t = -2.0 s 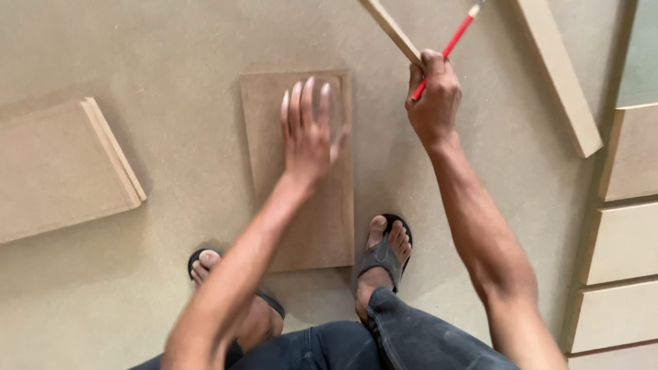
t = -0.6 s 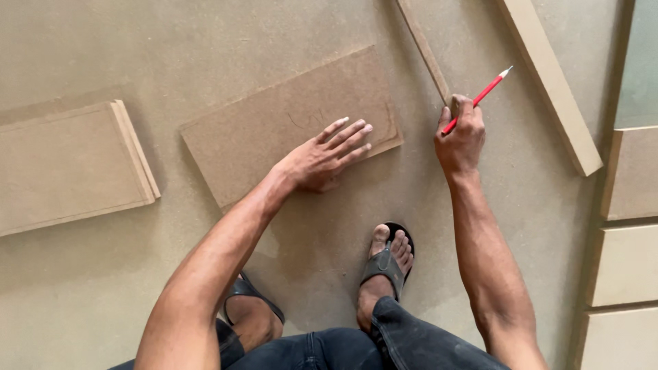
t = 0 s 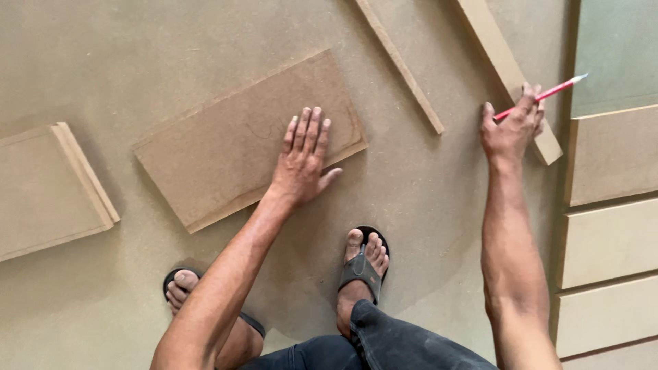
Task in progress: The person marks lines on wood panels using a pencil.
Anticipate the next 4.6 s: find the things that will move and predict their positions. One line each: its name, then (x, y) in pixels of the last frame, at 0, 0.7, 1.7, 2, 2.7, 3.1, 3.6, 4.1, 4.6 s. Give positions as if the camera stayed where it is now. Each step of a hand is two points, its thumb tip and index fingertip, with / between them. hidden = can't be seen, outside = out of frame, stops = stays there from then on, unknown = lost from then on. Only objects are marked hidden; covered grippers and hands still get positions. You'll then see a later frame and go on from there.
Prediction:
rectangular brown wood panel: (253, 138) (241, 112) stops
wide flat wood strip: (500, 53) (344, 49) (332, 63) stops
red pencil: (541, 97) (419, 106) (384, 123) stops
left hand: (338, 173)/(323, 121) (336, 136)/(313, 84) (332, 114)/(308, 59) (332, 114)/(307, 58) stops
right hand: (490, 109)/(529, 85) (366, 144)/(385, 126) (359, 148)/(362, 127) stops

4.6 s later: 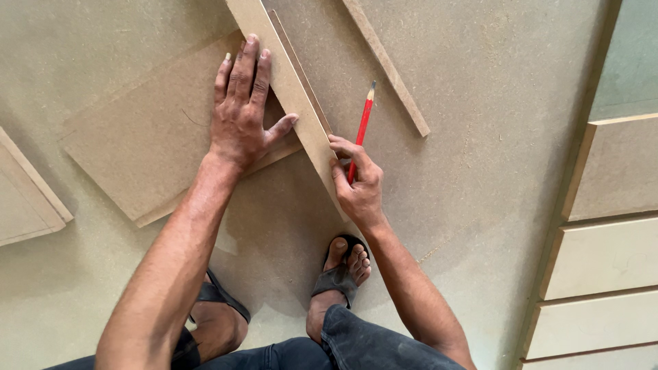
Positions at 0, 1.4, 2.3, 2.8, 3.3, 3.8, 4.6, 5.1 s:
rectangular brown wood panel: (196, 116) (196, 116) (196, 116) (167, 121) (201, 92) (212, 70) (186, 74) (186, 74)
wide flat wood strip: (288, 85) (282, 90) (280, 86) (279, 71) (260, 0) (196, 14) (218, 61) (190, 22)
red pencil: (362, 133) (334, 135) (316, 92) (344, 108) (352, 53) (316, 72) (345, 129) (340, 128)
left hand: (302, 121)/(266, 56) (299, 138)/(260, 55) (298, 134)/(256, 54) (294, 102)/(250, 46) (233, 113)/(202, 66) (238, 67)/(174, 8) (244, 77)/(156, 1) (242, 71)/outside
right hand: (332, 161)/(334, 145) (346, 146)/(321, 122) (327, 101)/(304, 80) (310, 164)/(334, 122) (334, 117)/(347, 81) (292, 127)/(307, 95) (335, 152)/(334, 138) (332, 149)/(331, 138)

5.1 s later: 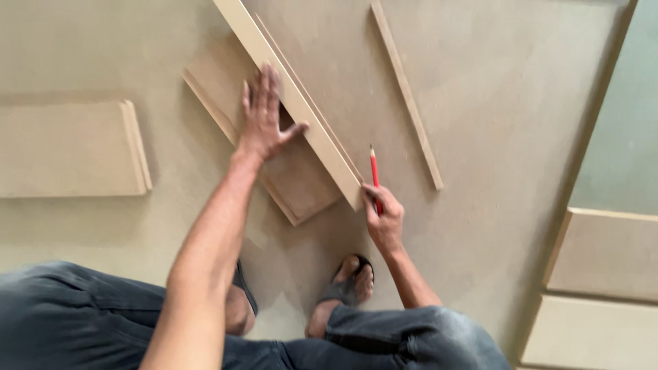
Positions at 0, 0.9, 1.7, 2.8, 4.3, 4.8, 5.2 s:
wide flat wood strip: (288, 92) (286, 89) (285, 90) (291, 94) (302, 103) (299, 96) (295, 91)
red pencil: (375, 179) (379, 175) (377, 173) (308, 75) (398, 199) (305, 78) (272, 28)
right hand: (366, 194)/(366, 185) (367, 192)/(366, 185) (365, 192)/(366, 183) (308, 72)/(306, 66) (388, 195)/(388, 192) (305, 81)/(299, 71) (269, 30)/(265, 22)

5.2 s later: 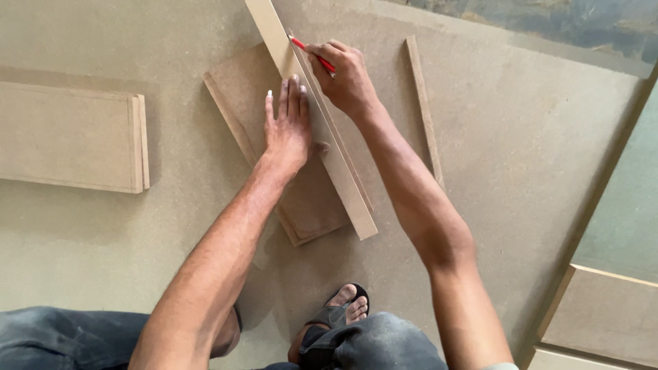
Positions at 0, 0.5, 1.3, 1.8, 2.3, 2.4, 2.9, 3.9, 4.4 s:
rectangular brown wood panel: (290, 138) (290, 138) (309, 192) (277, 185) (286, 179) stops
wide flat wood strip: (315, 115) (316, 131) (401, 118) (374, 137) (359, 143) (360, 149) (358, 158) (357, 163) (356, 163)
red pencil: (313, 54) (410, 248) (445, 176) (408, 217) (399, 216) (397, 222) (389, 219) stops
left hand: (326, 150)/(299, 85) (326, 154)/(295, 89) (300, 170)/(284, 139) (258, 147)/(232, 119) (360, 189)/(355, 146) (360, 188)/(356, 143) (356, 190)/(352, 147) stops
right hand: (310, 56)/(306, 47) (406, 250)/(410, 253) (406, 210)/(431, 195) (373, 237)/(395, 222) (370, 236)/(387, 220) (377, 235)/(386, 219) (376, 238)/(380, 224) (374, 239)/(377, 227) (372, 239)/(376, 228)

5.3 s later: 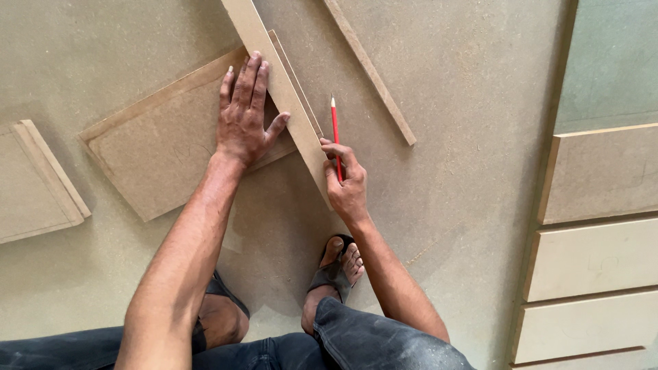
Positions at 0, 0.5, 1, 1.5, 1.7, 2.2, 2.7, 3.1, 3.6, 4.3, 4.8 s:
rectangular brown wood panel: (203, 127) (203, 127) (203, 127) (203, 127) (203, 127) (203, 127) (203, 127) (203, 127) (203, 127) (216, 127) (243, 134)
wide flat wood strip: (280, 82) (280, 81) (273, 77) (269, 64) (268, 63) (268, 68) (266, 66) (266, 68) (265, 71) (295, 40) outside
red pencil: (336, 138) (336, 138) (333, 137) (330, 121) (324, 117) (314, 99) (326, 137) (289, 60) (297, 85) (373, 118) (427, 99)
left hand: (291, 115)/(264, 65) (290, 115)/(263, 64) (289, 115)/(262, 62) (293, 124)/(262, 55) (293, 124)/(263, 57) (291, 124)/(266, 64) (291, 122)/(266, 60) (288, 121)/(268, 63) (289, 123)/(267, 63) (230, 98)/(182, 83) (301, 150)/(279, 104)
right hand: (328, 164)/(327, 149) (328, 163)/(326, 149) (325, 161)/(323, 146) (334, 129)/(330, 112) (330, 125)/(320, 109) (317, 105)/(307, 92) (334, 146)/(319, 128) (297, 75)/(283, 51) (306, 100)/(292, 80) (346, 155)/(360, 137) (390, 136)/(407, 114)

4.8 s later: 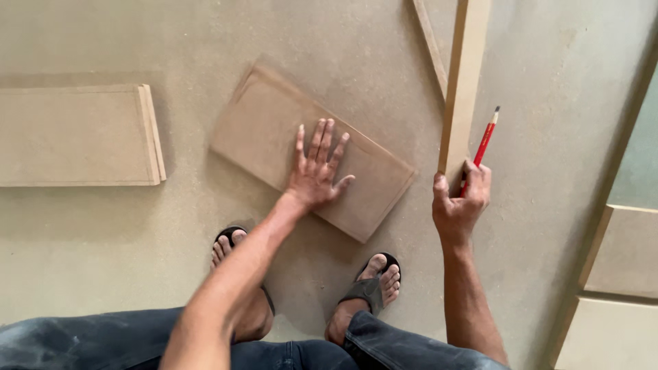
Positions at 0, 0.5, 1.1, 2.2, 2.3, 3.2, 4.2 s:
rectangular brown wood panel: (311, 151) (291, 116) (266, 121) stops
wide flat wood strip: (466, 67) (323, 90) (297, 101) (306, 111) stops
red pencil: (481, 150) (386, 168) (377, 187) stops
left hand: (354, 176)/(346, 133) (307, 134)/(293, 89) (308, 120)/(283, 79) (309, 120)/(288, 81) (308, 121)/(288, 81) unknown
right hand: (442, 176)/(461, 161) (360, 202)/(378, 182) (359, 207)/(366, 191) stops

